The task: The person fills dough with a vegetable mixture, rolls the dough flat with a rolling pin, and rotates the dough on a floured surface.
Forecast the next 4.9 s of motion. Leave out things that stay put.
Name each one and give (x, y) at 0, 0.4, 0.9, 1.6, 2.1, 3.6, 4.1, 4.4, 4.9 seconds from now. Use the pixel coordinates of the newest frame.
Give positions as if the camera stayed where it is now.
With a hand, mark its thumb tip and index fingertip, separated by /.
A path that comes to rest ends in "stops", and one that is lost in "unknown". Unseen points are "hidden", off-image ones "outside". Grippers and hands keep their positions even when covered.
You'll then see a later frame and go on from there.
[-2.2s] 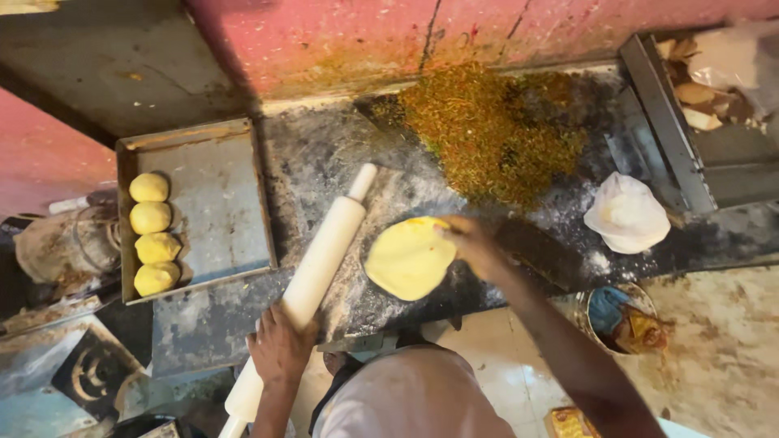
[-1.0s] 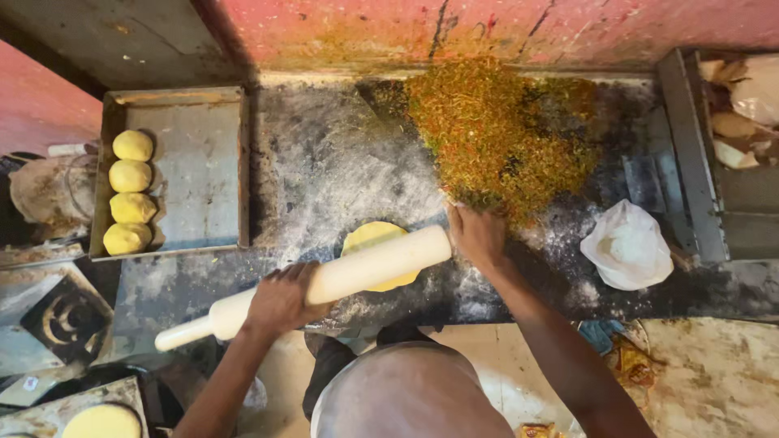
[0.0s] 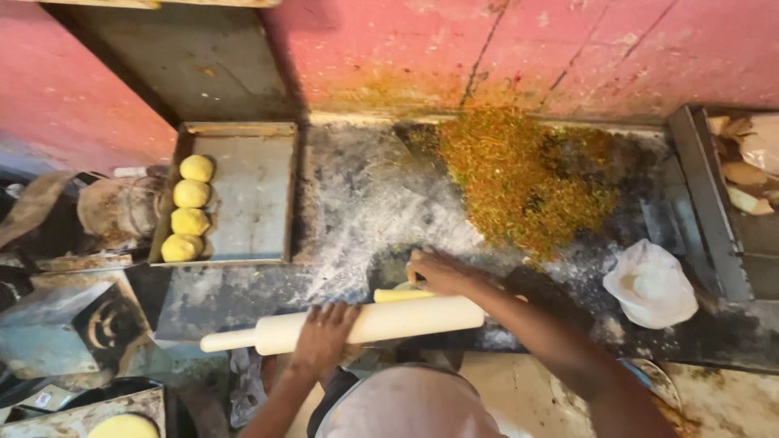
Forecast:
large white rolling pin: (369, 324) (368, 320) (365, 313) (341, 328) (354, 355) (365, 270) (364, 307) (351, 320) (362, 369)
yellow dough round: (408, 296) (410, 291) (402, 285) (404, 158) (331, 283) (410, 266) (407, 300) (405, 266) (408, 263)
left hand: (358, 344)/(359, 299) (357, 339)/(356, 298) (356, 338)/(354, 293) (330, 351)/(322, 309) (349, 370)/(344, 334) (363, 287)/(329, 252) (348, 335)/(342, 292) (324, 329)/(335, 302) (339, 391)/(339, 348)
right hand: (413, 284)/(414, 276) (387, 257)/(372, 236) (415, 282)/(415, 276) (408, 195)/(398, 188) (348, 288)/(338, 288) (459, 219)/(461, 218) (431, 321)/(411, 283) (419, 243)/(412, 237) (418, 248)/(411, 244)

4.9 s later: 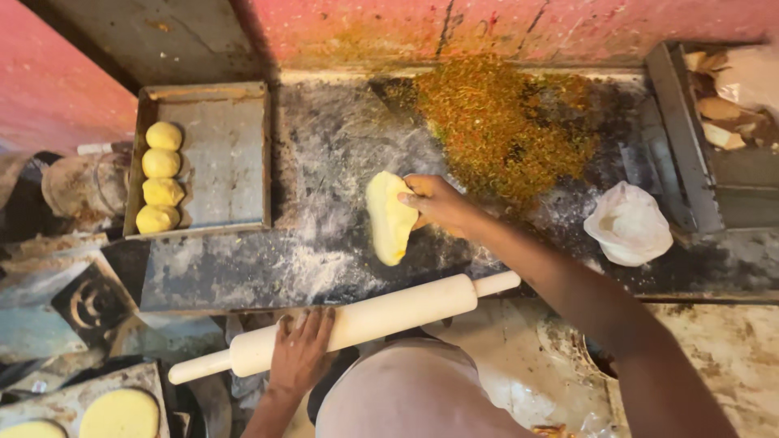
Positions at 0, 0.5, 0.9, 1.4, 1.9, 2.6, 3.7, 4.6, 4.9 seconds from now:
large white rolling pin: (353, 324) (343, 276) (319, 219) (349, 273) (290, 239) (283, 221) stops
yellow dough round: (391, 217) (366, 221) (366, 221) (366, 221) (366, 221) (386, 225) (283, 176) (366, 202) (373, 206)
left hand: (333, 348)/(329, 306) (328, 304)/(313, 262) (299, 204)/(268, 170) (336, 305)/(322, 279) (302, 275)/(265, 254) (362, 227)/(370, 214) (285, 159)/(291, 157) (350, 252)/(367, 218) (364, 233)/(368, 200)
right hand: (399, 198)/(392, 197) (451, 204)/(453, 211) (403, 139)/(413, 150) (452, 216)/(454, 218) (383, 191)/(388, 179) (409, 201)/(399, 192) (645, 177)/(658, 168) (414, 208)/(402, 204) (388, 243)/(386, 209)

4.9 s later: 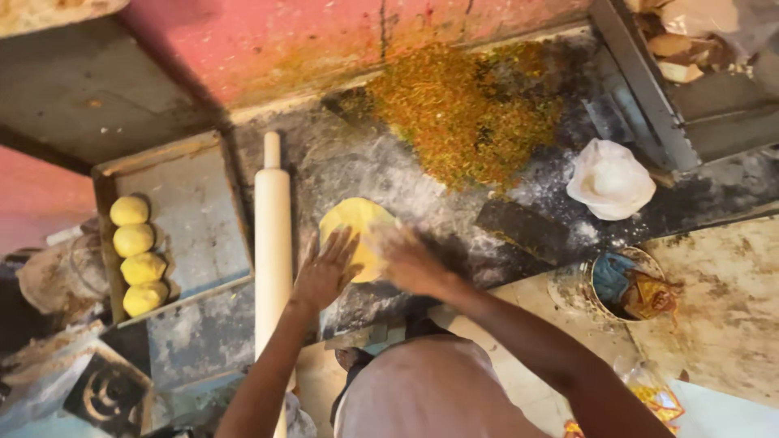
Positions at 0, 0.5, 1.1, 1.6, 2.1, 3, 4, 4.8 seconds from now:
handful of shredded vegetable filling: hidden hidden hidden (455, 117) (491, 104) (344, 232) (349, 235) (359, 238)
left hand: (358, 271)/(354, 237) (368, 226)/(353, 196) (436, 126)/(416, 124) (440, 112)/(414, 107) (343, 202)/(328, 188) (305, 240)/(333, 223) (328, 227)/(325, 214) (397, 98)/(387, 82)
right hand: (385, 275)/(374, 242) (446, 163)/(441, 154) (466, 109)/(464, 109) (443, 157)/(438, 125) (479, 106)/(487, 98) (345, 263)/(328, 237) (359, 173)/(368, 194) (451, 94)/(458, 74)

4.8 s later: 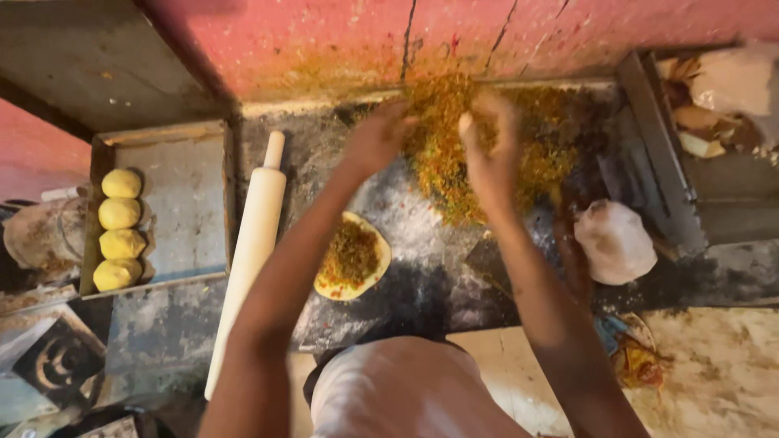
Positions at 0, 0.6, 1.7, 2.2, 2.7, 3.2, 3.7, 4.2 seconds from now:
handful of shredded vegetable filling: (348, 255) (347, 256) (343, 247) (346, 238) (346, 238) (341, 237) (341, 258) (347, 255)
left hand: (412, 123)/(406, 103) (320, 252)/(318, 249) (343, 255)/(342, 243) (357, 258)/(353, 243) (349, 254)/(348, 242) (346, 254)/(346, 243) (345, 253)/(344, 246) (343, 252)/(343, 238)
right hand: (466, 132)/(478, 113) (378, 250)/(380, 249) (360, 256)/(360, 249) (375, 269)/(358, 251) (348, 236)/(338, 218) (351, 233)/(346, 221) (351, 237)/(340, 238) (360, 221)/(346, 216)

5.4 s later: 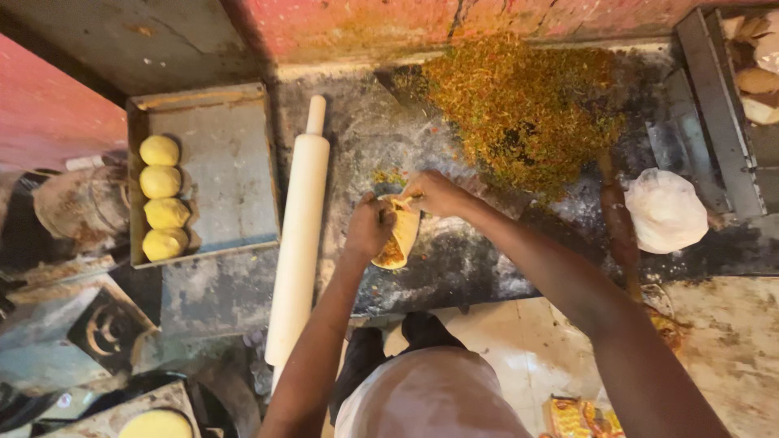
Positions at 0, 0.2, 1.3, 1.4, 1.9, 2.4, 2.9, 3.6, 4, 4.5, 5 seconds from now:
yellow dough round: (396, 231) (394, 230) (395, 228) (396, 228) (391, 255) (403, 244) (403, 247) (407, 248) (401, 250) stops
handful of shredded vegetable filling: (389, 241) (389, 242) (395, 240) (394, 238) (401, 236) (409, 235) (408, 239) (416, 240) (411, 244) stops
left hand: (391, 217)/(393, 209) (390, 214)/(390, 202) (384, 200)/(395, 162) (386, 201)/(399, 172) (390, 272)/(365, 250) (391, 255)/(384, 227) (389, 253)/(386, 221) (396, 252)/(399, 220) (394, 250)/(402, 229) (394, 249)/(406, 231) (394, 251)/(401, 240)
right hand: (411, 210)/(400, 202) (406, 209)/(399, 203) (398, 210)/(401, 202) (400, 209)/(399, 202) (379, 251)/(371, 249) (408, 233)/(407, 224) (402, 225)/(393, 218) (421, 229)/(416, 222) (421, 251)/(411, 236) (417, 254)/(406, 240) (413, 256)/(415, 239)

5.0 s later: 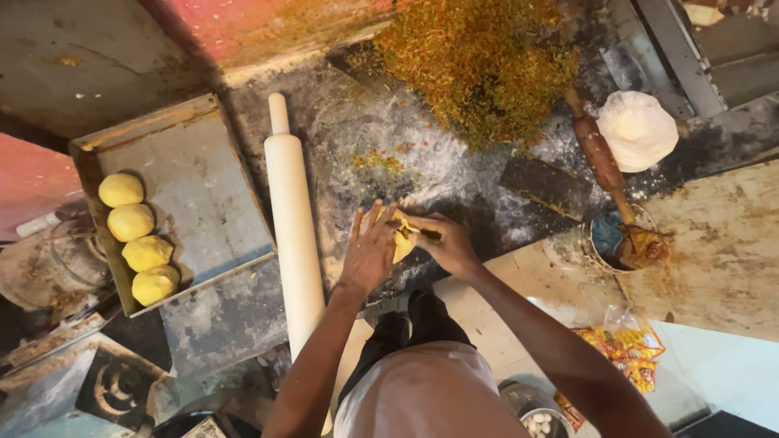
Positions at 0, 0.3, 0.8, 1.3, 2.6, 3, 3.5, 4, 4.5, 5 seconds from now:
yellow dough round: (394, 236) (392, 237) (390, 237) (386, 237) (385, 236) (383, 236) (385, 236) (385, 235) (387, 237) (343, 273)
left hand: (391, 238)/(395, 226) (387, 238)/(391, 209) (386, 233)/(390, 207) (366, 245)/(346, 211) (379, 253)/(383, 234) (378, 255)/(383, 237) (384, 242)/(377, 222) (383, 241)/(376, 221) (369, 238)/(370, 221) (322, 280)/(331, 259)
right hand: (412, 239)/(409, 221) (396, 242)/(393, 231) (394, 248)/(392, 240) (382, 242)/(385, 218) (404, 257)/(388, 241) (400, 261)/(397, 242) (394, 232)/(390, 211) (412, 228)/(398, 225) (410, 213)/(401, 208) (387, 265)/(372, 223)

